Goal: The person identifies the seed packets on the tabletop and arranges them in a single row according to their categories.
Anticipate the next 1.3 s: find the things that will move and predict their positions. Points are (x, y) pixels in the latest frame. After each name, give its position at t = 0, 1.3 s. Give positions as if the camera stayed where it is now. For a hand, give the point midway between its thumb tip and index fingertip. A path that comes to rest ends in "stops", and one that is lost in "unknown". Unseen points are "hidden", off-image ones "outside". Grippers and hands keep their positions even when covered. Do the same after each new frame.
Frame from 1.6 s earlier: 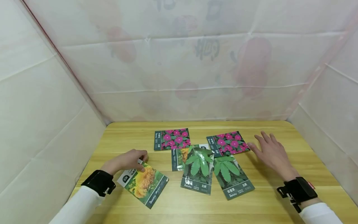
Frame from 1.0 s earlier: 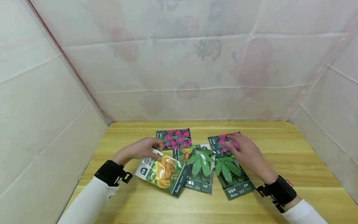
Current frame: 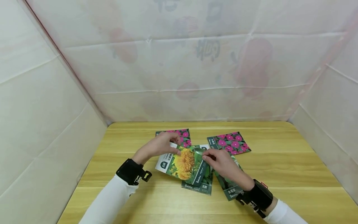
yellow sunflower seed packet: (182, 164) (188, 142)
left hand: (179, 151) (173, 142)

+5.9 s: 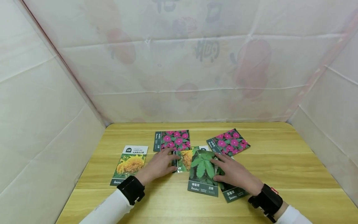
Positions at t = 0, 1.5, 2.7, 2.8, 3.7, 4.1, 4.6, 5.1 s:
yellow sunflower seed packet: (191, 159) (191, 159) (192, 159) (192, 159) (193, 159) (194, 157) (201, 155) (210, 151)
green mimosa seed packet: (204, 172) (232, 164) (234, 161) stops
pink flower seed packet: (228, 144) (251, 141) stops
left hand: (176, 166) (175, 166) (170, 154) (170, 154) (170, 156) stops
right hand: (210, 171) (218, 154) (196, 158) (196, 158) (198, 157) (198, 155) (204, 152) (212, 148)

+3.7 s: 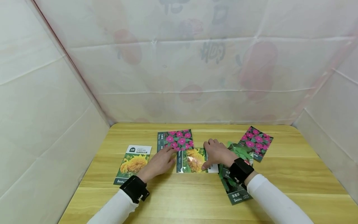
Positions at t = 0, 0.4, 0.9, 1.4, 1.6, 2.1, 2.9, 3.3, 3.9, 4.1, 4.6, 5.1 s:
yellow sunflower seed packet: (196, 160) (197, 158) (204, 156) (214, 152) (216, 151) (215, 149) (208, 154) (204, 148) (198, 139) (199, 140) (200, 145) (190, 144)
left hand: (173, 156) (174, 157) (174, 157) (173, 158) (173, 158) (179, 151) (183, 152) (183, 151) (185, 146) (186, 146) (183, 146) (175, 146)
right hand: (201, 158) (201, 157) (207, 153) (216, 150) (217, 149) (217, 148) (212, 149) (217, 136) (219, 138) (217, 137) (217, 139) (210, 138)

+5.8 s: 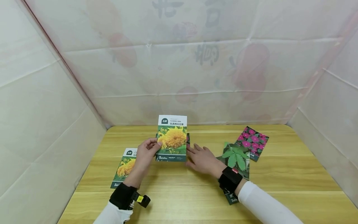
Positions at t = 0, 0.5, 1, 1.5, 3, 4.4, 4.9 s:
yellow sunflower seed packet: (172, 139) (171, 139) (170, 145) (168, 155) (168, 163) (156, 167) (156, 167)
pink flower seed packet: (180, 142) (187, 142) (202, 140) stops
left hand: (157, 143) (156, 143) (156, 148) (156, 158) (174, 167) (167, 159) (173, 150)
right hand: (183, 159) (196, 159) (212, 156) (211, 152) (211, 152) (215, 150) (210, 149)

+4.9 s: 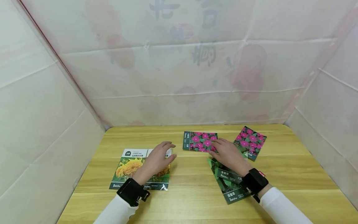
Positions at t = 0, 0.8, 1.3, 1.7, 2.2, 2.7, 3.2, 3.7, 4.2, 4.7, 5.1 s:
pink flower seed packet: (200, 142) (201, 142) (200, 143) (199, 139) (197, 140) (195, 137) (194, 143) (195, 144) (194, 141) (190, 138) (191, 139)
left hand: (173, 152) (166, 152) (166, 153) (165, 150) (166, 148) (168, 143) (171, 144) (171, 147) (170, 148) (169, 150) (171, 154)
right hand: (209, 151) (201, 150) (201, 152) (202, 150) (206, 144) (205, 141) (205, 146) (203, 148) (203, 147) (209, 141) (210, 139)

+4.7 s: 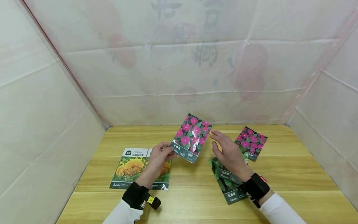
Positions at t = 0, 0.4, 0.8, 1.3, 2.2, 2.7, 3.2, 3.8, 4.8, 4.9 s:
green mimosa seed packet: (233, 163) (233, 163) (233, 163) (233, 163) (233, 163) (233, 163) (233, 163) (233, 162) (254, 169) (258, 170)
green mimosa seed packet: (232, 182) (232, 182) (232, 182) (232, 182) (232, 182) (232, 182) (232, 182) (232, 181) (255, 189) (259, 190)
pink flower seed packet: (191, 138) (192, 139) (195, 142) (197, 144) (187, 164) (186, 168) stops
left hand: (170, 149) (172, 153) (175, 157) (178, 159) (163, 150) stops
right hand: (210, 141) (211, 139) (208, 139) (209, 140) (198, 155) (197, 159) (209, 153) (213, 169) (233, 180) (237, 180)

